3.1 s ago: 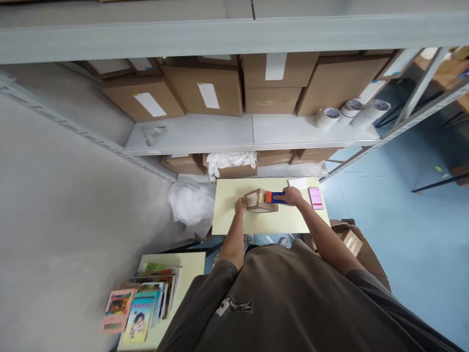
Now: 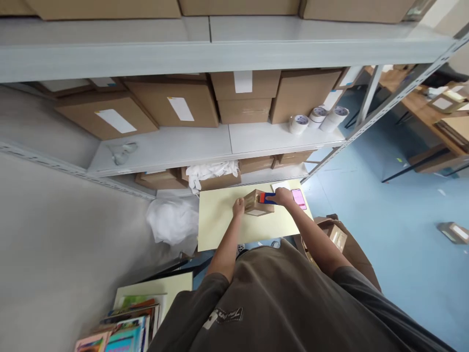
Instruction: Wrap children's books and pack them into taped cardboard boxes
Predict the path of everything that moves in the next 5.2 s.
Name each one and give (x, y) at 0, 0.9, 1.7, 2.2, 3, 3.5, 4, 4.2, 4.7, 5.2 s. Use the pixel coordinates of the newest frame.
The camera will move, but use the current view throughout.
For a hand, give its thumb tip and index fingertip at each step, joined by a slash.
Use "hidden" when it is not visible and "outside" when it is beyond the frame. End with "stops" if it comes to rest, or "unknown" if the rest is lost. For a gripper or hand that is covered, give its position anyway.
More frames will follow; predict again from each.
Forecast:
orange and blue tape dispenser: (268, 198) (273, 205) (292, 215) (289, 217) stops
white adhesive label: (280, 186) (280, 186) (280, 186) (280, 186) (280, 186) (280, 186) (277, 185) (278, 185) (274, 191) (269, 193)
left hand: (244, 197)/(245, 198) (245, 194)/(247, 197) (243, 195)/(244, 197) (245, 196)/(242, 193) (245, 211)/(239, 204) (274, 193)/(273, 189) (271, 188)/(270, 189) (271, 188)/(273, 189) (264, 189)/(266, 190) (257, 193)/(257, 195)
right hand: (265, 198)/(276, 196) (273, 205)/(280, 202) (275, 207)/(274, 207) (263, 205)/(263, 200) (270, 208)/(272, 199) (284, 195)/(283, 187) (279, 196)/(275, 189) (283, 193)/(280, 187) (285, 192)/(280, 186) (279, 189)/(278, 191)

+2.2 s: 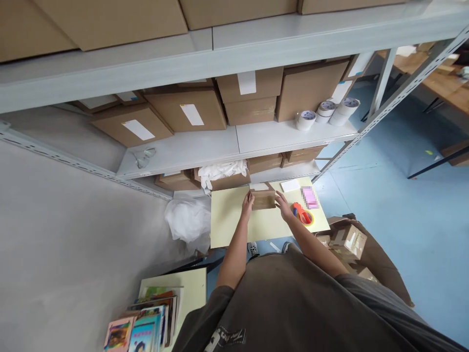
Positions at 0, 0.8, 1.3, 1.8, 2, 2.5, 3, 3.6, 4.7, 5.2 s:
white adhesive label: (290, 186) (290, 186) (290, 186) (286, 183) (287, 183) (282, 188) (277, 190) (273, 190) (282, 188) (285, 191)
left hand: (254, 193)/(251, 191) (254, 209)/(248, 201) (283, 190)/(282, 186) (280, 186)/(279, 187) (280, 186)/(282, 187) (272, 186)/(274, 187) (265, 191)/(266, 192) (268, 192)/(265, 193) (286, 195)/(281, 195) (287, 196)/(278, 192)
right hand: (271, 202)/(271, 197) (279, 205)/(281, 197) (293, 192)/(292, 185) (289, 194)/(284, 187) (292, 191)/(289, 185) (294, 189)/(289, 183) (287, 185)/(287, 188) (292, 186)/(289, 183) (297, 200)/(294, 201) (300, 200)/(297, 202)

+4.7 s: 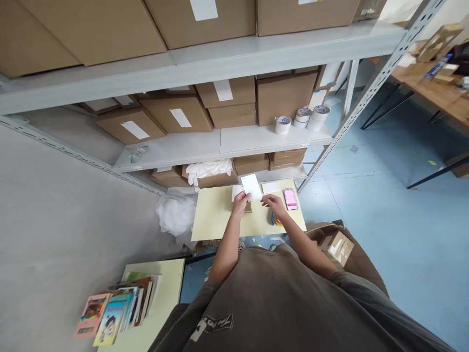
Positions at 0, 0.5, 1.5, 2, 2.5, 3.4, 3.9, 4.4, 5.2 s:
white adhesive label: (251, 187) (255, 190) (264, 199) (215, 184) (196, 188) (227, 197) (240, 198) (244, 200) (245, 200)
label backing paper: hidden hidden hidden (252, 190) (218, 174) hidden hidden hidden hidden
left hand: (252, 192)/(251, 193) (255, 194)/(250, 190) (265, 199)/(264, 205) (208, 187)/(212, 192) (193, 190)/(198, 194) (229, 202)/(230, 197) (238, 203)/(238, 208) (241, 205)/(241, 208) (245, 207)/(243, 195)
right hand: (263, 198)/(262, 200) (264, 198)/(264, 201) (267, 198)/(268, 202) (253, 193)/(259, 195) (218, 173)/(224, 174) (226, 193)/(228, 198) (242, 203)/(244, 206) (248, 207)/(251, 203) (255, 225)/(252, 213)

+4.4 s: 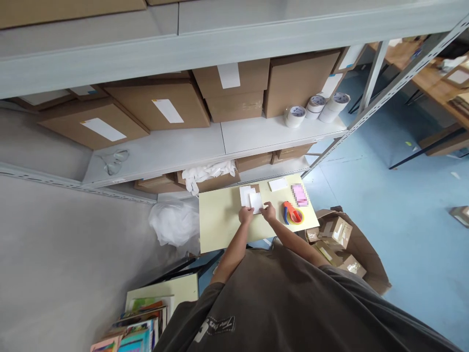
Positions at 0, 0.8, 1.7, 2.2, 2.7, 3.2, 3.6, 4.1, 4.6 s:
small cardboard box: (251, 198) (251, 198) (237, 202) (269, 190) (340, 222) (337, 226) (337, 226) hidden hidden
white adhesive label: (256, 202) (257, 203) (233, 203) (272, 193) (367, 231) (375, 234) hidden hidden hidden
left hand: (253, 208)/(253, 211) (258, 210)/(253, 197) (235, 214)/(228, 206) (266, 208)/(260, 193) (351, 237)/(346, 222) (370, 221)/(362, 207) (348, 213)/(342, 202) (286, 197)/(284, 186) (266, 200)/(264, 190)
right hand: (261, 209)/(263, 205) (270, 227)/(264, 214) (241, 215)/(241, 209) (277, 209)/(279, 202) (362, 246)/(363, 239) (383, 250)/(385, 246) (365, 223)/(366, 215) (301, 199)/(301, 190) (285, 203)/(287, 193)

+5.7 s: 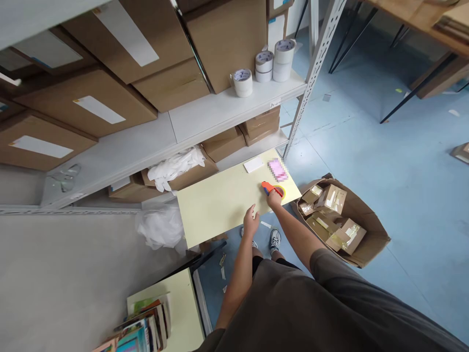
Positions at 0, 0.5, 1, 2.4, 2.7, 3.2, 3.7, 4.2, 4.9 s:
orange and blue tape dispenser: (273, 190) (260, 186) (236, 178) (225, 121) (223, 113) (228, 111) stops
blue and yellow children's book: outside outside outside outside outside outside outside outside (147, 347)
left hand: (258, 212)/(255, 204) (237, 195)/(237, 188) (208, 184)/(215, 182) (187, 166)/(163, 156) (189, 177)/(176, 167) (192, 202)/(183, 193) (183, 268)/(187, 261) (152, 342)/(141, 337) outside
right hand: (269, 197)/(271, 193) (262, 194)/(262, 188) (236, 192)/(234, 185) (226, 128)/(222, 120) (225, 115)/(222, 109) (208, 153)/(201, 147) (198, 227)/(191, 222) (168, 300)/(155, 295) (158, 340)/(148, 339)

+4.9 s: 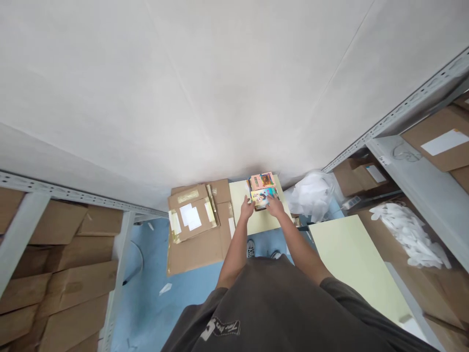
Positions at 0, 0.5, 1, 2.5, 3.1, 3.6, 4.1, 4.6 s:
blue and yellow children's book: (262, 197) (261, 199) (338, 224) outside outside outside outside (458, 296)
left hand: (256, 200)/(249, 195) (253, 203)/(250, 199) (331, 227)/(322, 217) (461, 301)/(458, 291) outside outside outside (441, 288)/(440, 274)
right hand: (266, 206)/(265, 196) (270, 207)/(270, 198) (345, 235)/(343, 230) (461, 306)/(459, 298) outside outside outside (453, 304)/(452, 299)

